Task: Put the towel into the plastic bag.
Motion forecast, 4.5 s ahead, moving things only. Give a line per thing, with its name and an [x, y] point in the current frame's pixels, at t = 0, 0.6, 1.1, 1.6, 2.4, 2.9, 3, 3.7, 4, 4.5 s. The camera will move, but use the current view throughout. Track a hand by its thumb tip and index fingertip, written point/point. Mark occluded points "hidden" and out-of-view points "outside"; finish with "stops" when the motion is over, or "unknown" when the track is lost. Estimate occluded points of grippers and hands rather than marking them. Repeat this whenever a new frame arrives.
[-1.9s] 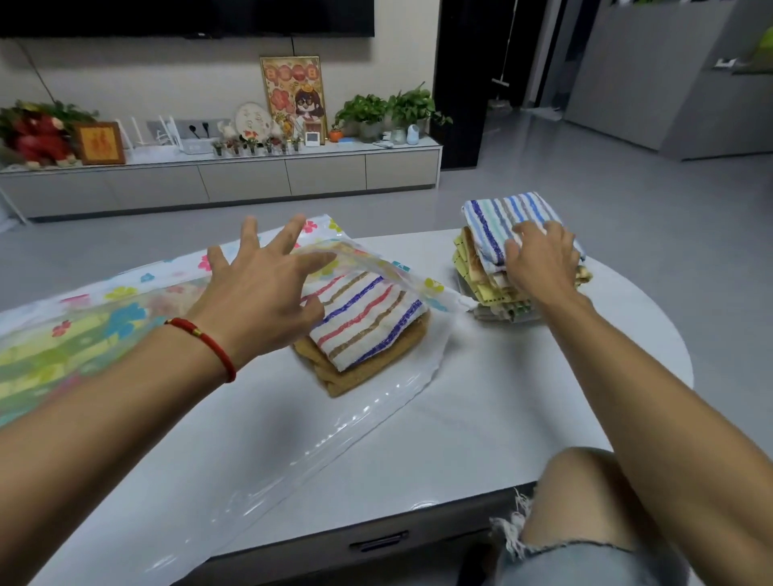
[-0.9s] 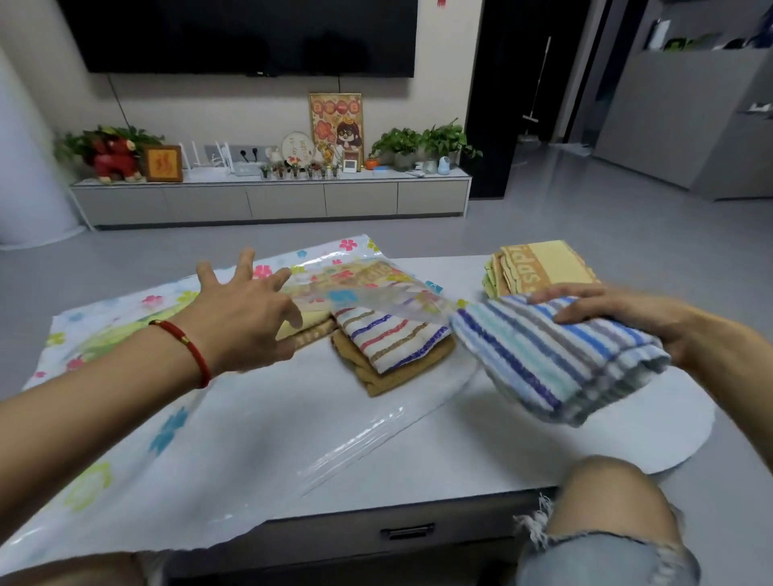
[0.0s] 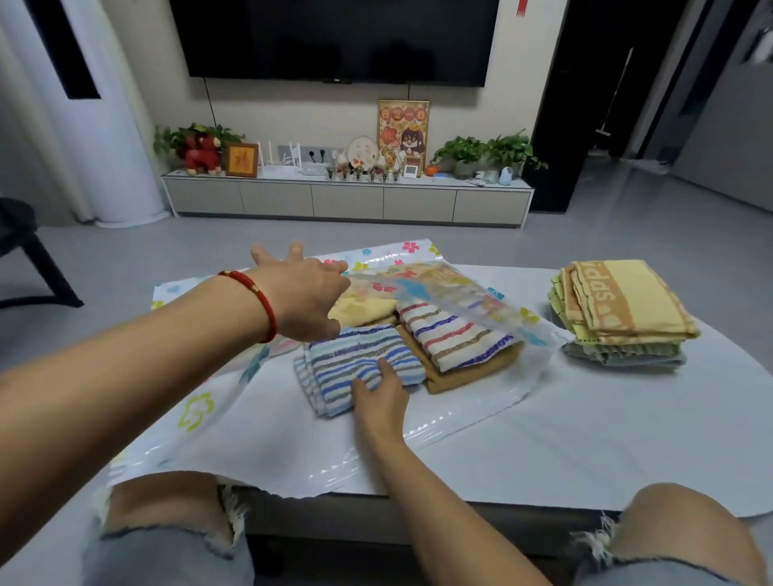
clear floral plastic bag: [332, 344] [334, 360] [357, 347] [344, 358] [338, 341] [331, 342] [329, 344] [334, 351] [331, 349] [360, 350]
blue striped towel: [356, 366] [358, 385] [358, 385] [358, 385] [358, 385] [337, 416] [333, 410] [382, 377] stops
yellow towel with orange lettered bands: [628, 298] [628, 298] [613, 293] [651, 334] [349, 354] [354, 356] [356, 350] [372, 353] stops
green and yellow checked towel: [586, 332] [586, 332] [586, 332] [586, 332] [586, 332] [586, 332] [586, 332] [586, 332] [586, 332] [605, 303]
red, purple and brown striped towel: [455, 329] [455, 329] [455, 329] [455, 329] [455, 329] [455, 329] [455, 329] [451, 311] stops
brown towel: [453, 378] [453, 378] [453, 378] [453, 378] [453, 378] [453, 378] [453, 378] [492, 342] [446, 349] [458, 346]
left hand: [337, 327]/[340, 293] [425, 329]/[433, 296] [427, 312]/[429, 289] [391, 325]/[401, 296] [341, 297]/[345, 274] [339, 303]/[349, 285] [337, 315]/[350, 293] [400, 323]/[427, 284] [405, 322]/[430, 279] [426, 321]/[443, 285]
right hand: [359, 375]/[385, 356] [604, 329]/[594, 320] [640, 301]/[657, 280] [654, 303]/[637, 287] [354, 369]/[358, 356] [360, 379]/[390, 358] [355, 375]/[388, 354] [442, 335]/[460, 323] [462, 342]/[463, 327] [642, 309]/[637, 300]

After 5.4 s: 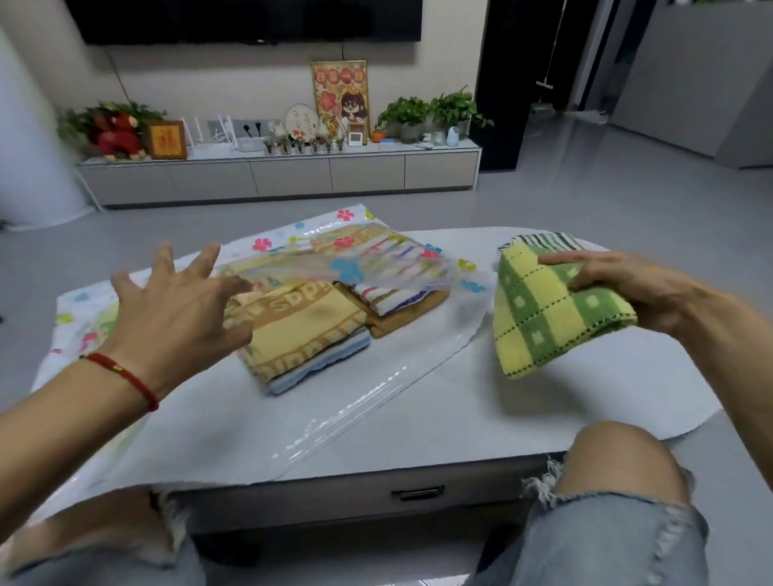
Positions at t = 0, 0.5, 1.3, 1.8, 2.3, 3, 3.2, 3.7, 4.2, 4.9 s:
clear floral plastic bag: [260, 332] [268, 294] [260, 322] [268, 321] [274, 351] [301, 320] [297, 326] [259, 339] [268, 303] [257, 314]
green and yellow checked towel: [553, 308] [251, 374] [194, 384] [202, 415] stops
green and white striped towel: [546, 243] [546, 243] [546, 243] [546, 243] [546, 243] [543, 267] [546, 264] [563, 336] [213, 348] [186, 364]
left hand: [258, 327]/[248, 286] [192, 339]/[191, 263] [163, 363]/[190, 280] [212, 345]/[237, 273] [335, 312]/[351, 283] [378, 283]/[384, 235] [369, 286]/[373, 238] [279, 353]/[275, 310] [165, 371]/[181, 279] [186, 366]/[194, 293]
right hand: [570, 284]/[541, 264] [298, 342]/[263, 312] [211, 423]/[189, 403] [269, 388]/[255, 361] [405, 368]/[389, 363] [566, 262]/[579, 257] [561, 263]/[582, 238] [574, 314]/[543, 296] [251, 321]/[246, 295] [180, 389]/[192, 368]

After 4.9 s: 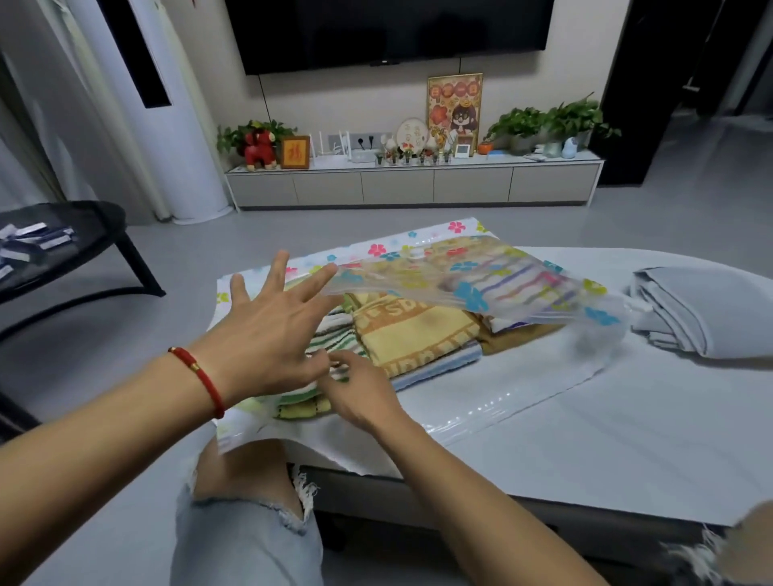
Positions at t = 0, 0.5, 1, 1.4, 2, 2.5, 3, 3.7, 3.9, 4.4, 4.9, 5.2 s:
clear floral plastic bag: [399, 314] [394, 343] [424, 332] [428, 325] [396, 324] [389, 322] [404, 333] [441, 328] [428, 334] [391, 347] [397, 334] [412, 298]
green and white striped towel: [326, 350] [342, 372] stops
grey towel: [704, 312] [704, 312] [703, 306] [709, 307] outside [454, 298] [466, 301] stops
yellow towel with orange logo: hidden hidden hidden [733, 311] [733, 311] [733, 311] [733, 311] [705, 316] [708, 339] [678, 427] [681, 458] [425, 349]
left hand: [338, 352]/[346, 288] [451, 328]/[469, 293] [496, 312]/[506, 285] [501, 288]/[501, 246] [479, 267]/[493, 221] [496, 219]/[490, 187] [491, 260]/[507, 225] [513, 277]/[525, 248] [502, 284]/[516, 254] [417, 321]/[435, 288] [378, 316]/[400, 264] [370, 307]/[393, 239]
right hand: [318, 372]/[325, 354] [573, 370]/[562, 372] [715, 306]/[750, 303] [738, 288]/[754, 287] outside/[750, 279] [469, 303]/[470, 283] [542, 323]/[527, 319] [737, 348]/[736, 346] [731, 374]/[754, 374] [674, 408]/[700, 407] [681, 432]/[623, 395] [430, 342]/[415, 302]

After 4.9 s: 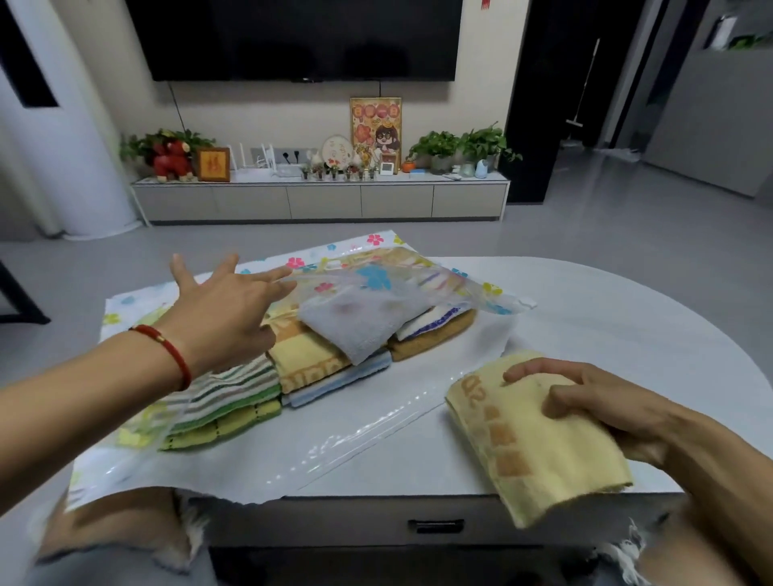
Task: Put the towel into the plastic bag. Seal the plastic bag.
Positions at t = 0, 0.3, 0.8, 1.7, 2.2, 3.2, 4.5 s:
clear floral plastic bag: [296, 344] [309, 306] [304, 329] [292, 345] [299, 336] [325, 339] [370, 331]
yellow towel with orange logo: [537, 435] [303, 360] [257, 349] [252, 321] stops
left hand: [274, 328]/[297, 274] [262, 318]/[288, 248] [269, 329]/[292, 257] [368, 309]/[388, 266] [250, 365]/[274, 313] [268, 409]/[289, 375] [548, 384]/[549, 386]
right hand: [548, 412]/[505, 385] [325, 350]/[309, 310] [252, 359]/[254, 341] [392, 354]/[398, 334] [299, 429]/[277, 397] [391, 452]/[385, 427] [557, 376]/[568, 388]

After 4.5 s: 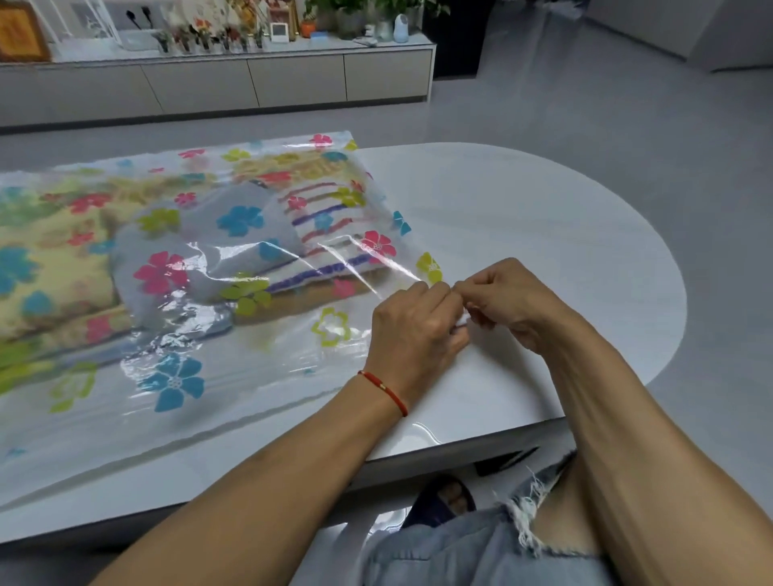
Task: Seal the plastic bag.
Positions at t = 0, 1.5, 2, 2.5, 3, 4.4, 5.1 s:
clear floral plastic bag: [187, 278] [164, 288] [133, 303] [100, 302] [93, 307] [112, 309] [106, 306]
left hand: [442, 315]/[443, 318] [395, 346]/[399, 349] [385, 354]/[378, 349] [288, 391]/[283, 384] [260, 396]/[247, 403] outside outside
right hand: [457, 299]/[467, 314] [454, 320]/[473, 344] [409, 359]/[404, 347] [435, 366]/[419, 351] [357, 396]/[322, 371] [78, 476]/[61, 422] [40, 484]/[5, 462]

